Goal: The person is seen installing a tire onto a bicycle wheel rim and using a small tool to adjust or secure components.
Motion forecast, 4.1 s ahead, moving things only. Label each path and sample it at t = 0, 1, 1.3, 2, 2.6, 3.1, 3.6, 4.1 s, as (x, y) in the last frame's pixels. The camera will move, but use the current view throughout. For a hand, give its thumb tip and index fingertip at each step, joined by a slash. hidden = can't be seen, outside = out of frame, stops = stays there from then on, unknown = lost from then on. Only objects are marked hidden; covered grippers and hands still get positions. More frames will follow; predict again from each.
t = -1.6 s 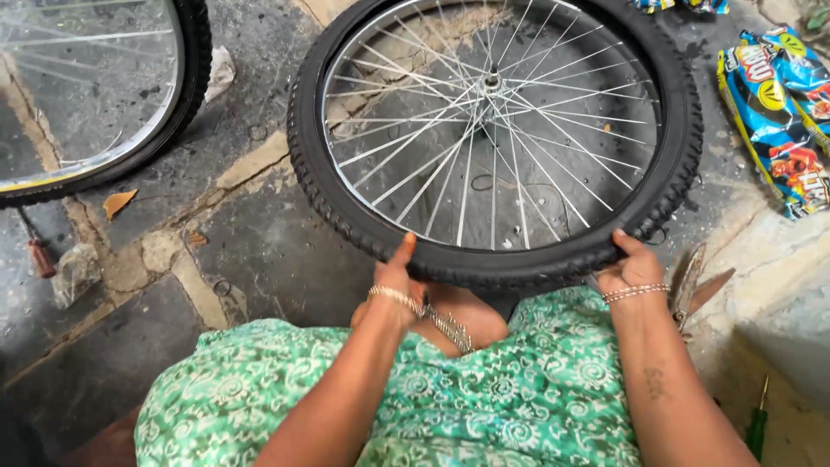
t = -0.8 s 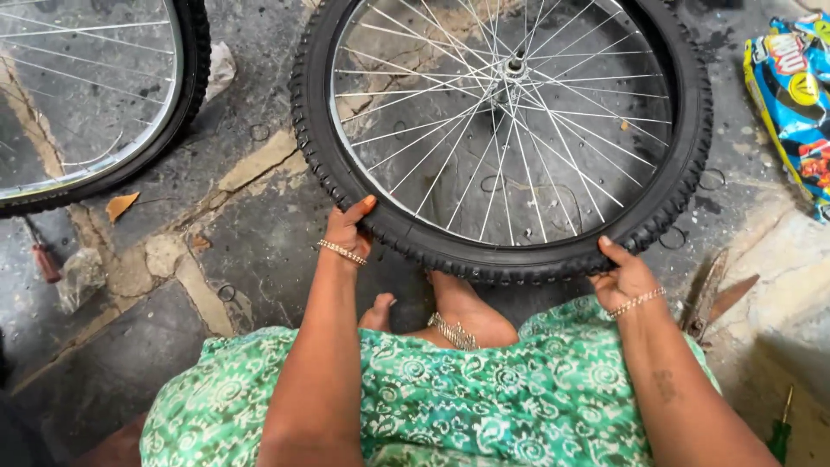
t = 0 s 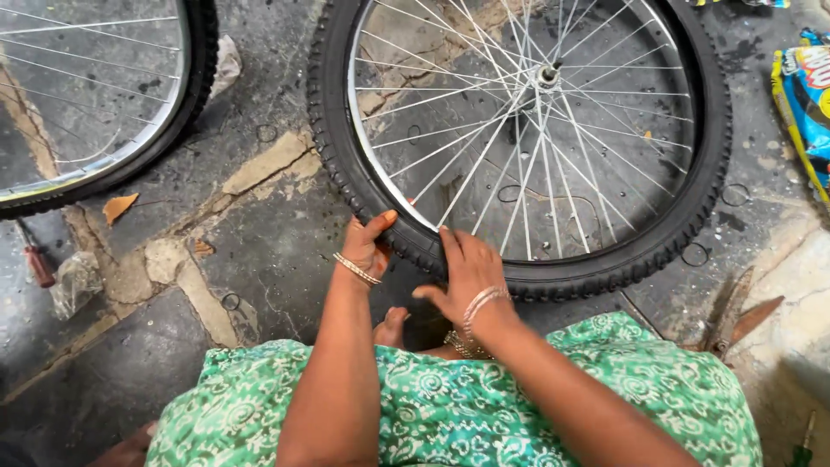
spoked bicycle wheel with black tire: (534, 88) (547, 85) (542, 92) (552, 97) (576, 112) (573, 113) (556, 91) (552, 84)
left hand: (395, 213)/(393, 198) (324, 171)/(376, 162) (435, 253)/(419, 244) (404, 223)/(395, 209) (443, 254)/(418, 236) (415, 221)/(400, 196) (398, 181)/(366, 181) (416, 220)/(404, 205)
right hand: (419, 295)/(445, 229) (511, 301)/(506, 247) (502, 306)/(498, 258) (516, 317)/(511, 263) (506, 321)/(503, 278) (662, 251)/(669, 282) (645, 240)/(666, 242) (638, 235)/(635, 235)

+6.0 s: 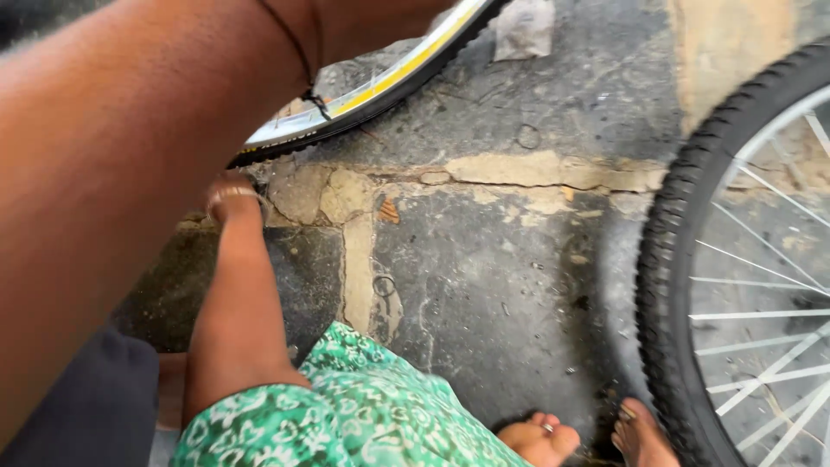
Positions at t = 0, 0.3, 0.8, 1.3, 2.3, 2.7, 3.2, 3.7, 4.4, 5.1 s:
red-handled flathead screwdriver: hidden (213, 240) outside outside outside outside (780, 439) (816, 443) (728, 458) (795, 435)
left hand: (229, 151)/(237, 164) (241, 244)/(229, 247) (447, 420)/(454, 382) outside (598, 338)/(587, 318) (601, 335)/(595, 318) (607, 331)/(602, 312) (613, 339)/(607, 316) (587, 323)/(574, 302) (608, 329)/(606, 302)

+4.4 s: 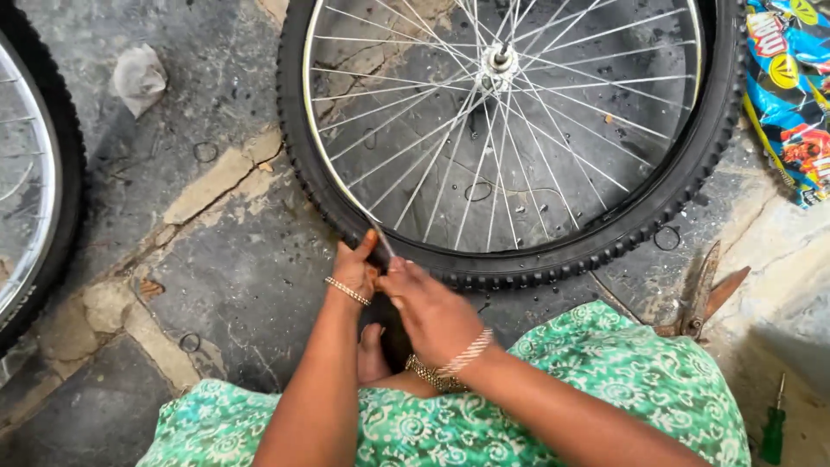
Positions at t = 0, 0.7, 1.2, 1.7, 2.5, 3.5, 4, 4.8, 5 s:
red-handled flathead screwdriver: (393, 259) (477, 200) (446, 194) (399, 298) (375, 284) (518, 224) (458, 193) (406, 241) (444, 212)
left hand: (371, 229)/(363, 220) (359, 226)/(352, 207) (361, 224)/(352, 204) (358, 218)/(344, 194) (365, 212)/(310, 206) (351, 210)/(318, 207) (372, 230)/(346, 213) (389, 223)/(386, 209) (387, 228)/(385, 207)
right hand: (403, 296)/(395, 269) (508, 190)/(485, 183) (456, 183)/(451, 182) (396, 341)/(397, 311) (379, 327)/(372, 295) (551, 238)/(533, 218) (486, 184)/(469, 177) (403, 295)/(398, 276) (460, 230)/(452, 220)

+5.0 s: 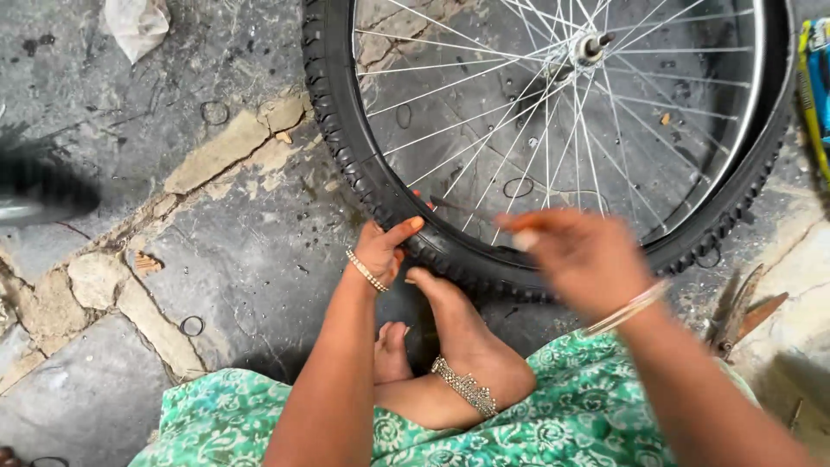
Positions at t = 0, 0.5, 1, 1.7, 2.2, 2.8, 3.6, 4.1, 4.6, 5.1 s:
spoked bicycle wheel with black tire: (571, 58) (579, 62) (577, 65) (563, 70) (561, 72) (557, 73) (568, 71) (557, 72) (570, 57) (577, 71)
red-handled flathead screwdriver: (499, 221) (514, 186) (482, 177) (398, 260) (516, 223) (489, 169) (425, 298) (413, 276) (479, 224) (530, 207)
left hand: (418, 223)/(416, 198) (415, 236)/(417, 200) (412, 238)/(416, 200) (369, 189)/(375, 180) (369, 186)/(369, 171) (377, 186)/(378, 173) (371, 175)/(369, 165) (377, 211)/(365, 197) (402, 194)/(389, 185) (399, 207)/(388, 193)
right hand: (517, 243)/(506, 231) (554, 170)/(542, 169) (492, 162)/(490, 158) (406, 325)/(402, 293) (545, 237)/(541, 217) (511, 143)/(498, 145) (416, 354)/(420, 327) (409, 334)/(407, 303) (504, 268)/(499, 236) (558, 234)/(535, 197)

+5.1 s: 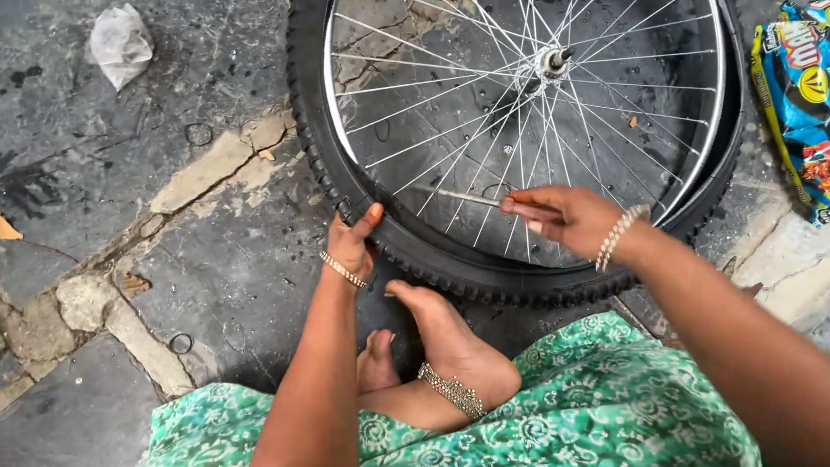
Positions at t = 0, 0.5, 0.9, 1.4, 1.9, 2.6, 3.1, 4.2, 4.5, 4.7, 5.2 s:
spoked bicycle wheel with black tire: (538, 73) (552, 75) (548, 71) (549, 77) (546, 74) (536, 80) (546, 87) (556, 88) (557, 81) stops
red-handled flathead screwdriver: (501, 204) (486, 174) (465, 168) (484, 168) (445, 159) (483, 205) (468, 180) (450, 210) (440, 244) (445, 265) (402, 293)
left hand: (378, 211)/(367, 199) (382, 217)/(377, 202) (384, 229)/(378, 211) (378, 213)/(378, 201) (382, 222)/(385, 211) (382, 211)/(390, 213) (359, 223)/(347, 222) (386, 207)/(389, 205) (381, 208)/(387, 208) (378, 208)/(383, 207) (377, 196)/(383, 197)
right hand: (529, 228)/(505, 194) (519, 166)/(491, 158) (486, 166)/(470, 157) (512, 160)/(488, 156) (461, 134)/(453, 132) (488, 213)/(484, 207) (499, 144)/(496, 145) (446, 204)/(456, 200) (433, 258)/(440, 243) (432, 283)/(437, 269) (401, 348)/(395, 333)

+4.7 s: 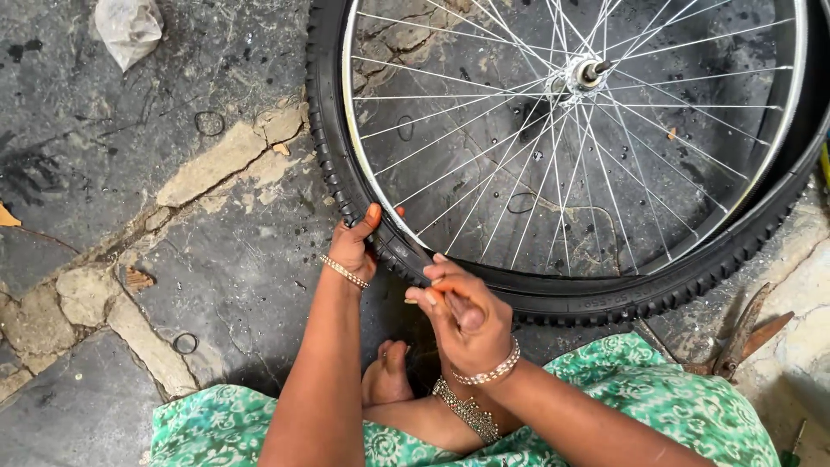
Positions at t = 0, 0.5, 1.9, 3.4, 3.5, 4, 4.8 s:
spoked bicycle wheel with black tire: (575, 80) (572, 79) (574, 65) (573, 69) (576, 61) stops
red-handled flathead screwdriver: (444, 278) (397, 302) (514, 173) (476, 207) (481, 177) (453, 216) (441, 258)
left hand: (377, 206)/(382, 205) (376, 194)/(383, 195) (394, 198)/(390, 189) (385, 200)/(388, 195) stops
right hand: (429, 296)/(435, 282) (392, 361)/(386, 345) (548, 165)/(559, 145) (485, 202)/(492, 192) (493, 159)/(503, 153) (456, 226)/(465, 215) (437, 299)/(433, 279)

